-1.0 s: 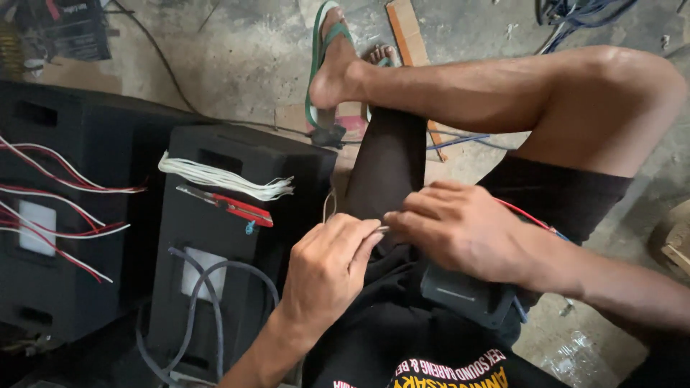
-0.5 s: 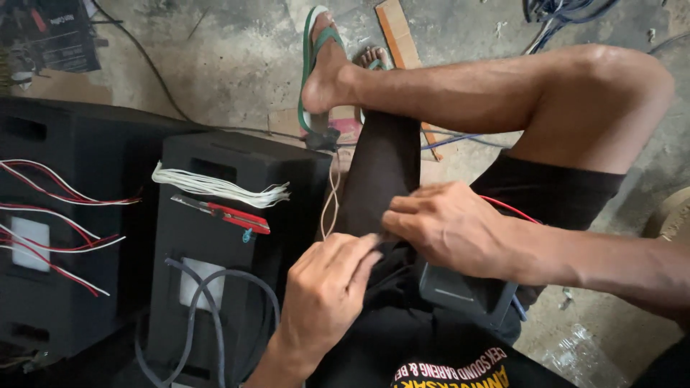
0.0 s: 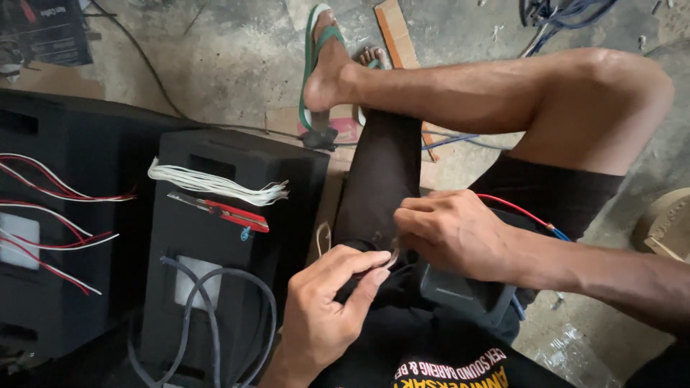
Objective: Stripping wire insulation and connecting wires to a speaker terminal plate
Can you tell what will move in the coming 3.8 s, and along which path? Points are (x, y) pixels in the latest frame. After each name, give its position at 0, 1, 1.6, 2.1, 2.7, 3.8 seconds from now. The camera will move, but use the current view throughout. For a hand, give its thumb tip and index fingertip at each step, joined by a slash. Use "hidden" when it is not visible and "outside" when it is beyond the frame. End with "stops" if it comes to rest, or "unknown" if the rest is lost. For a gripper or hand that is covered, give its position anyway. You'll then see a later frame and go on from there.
beige two-strand wire: (388, 260) (360, 230) (361, 234) (375, 247) stops
left hand: (383, 275)/(386, 259) (338, 245)/(343, 231) (348, 258)/(352, 236) (341, 281)/(354, 258) (331, 286)/(339, 249) (366, 269)/(366, 240)
right hand: (409, 240)/(413, 234) (422, 242)/(394, 203) (408, 225)/(395, 200) (402, 234)/(400, 220) (413, 217)/(421, 214) (418, 231)/(412, 225)

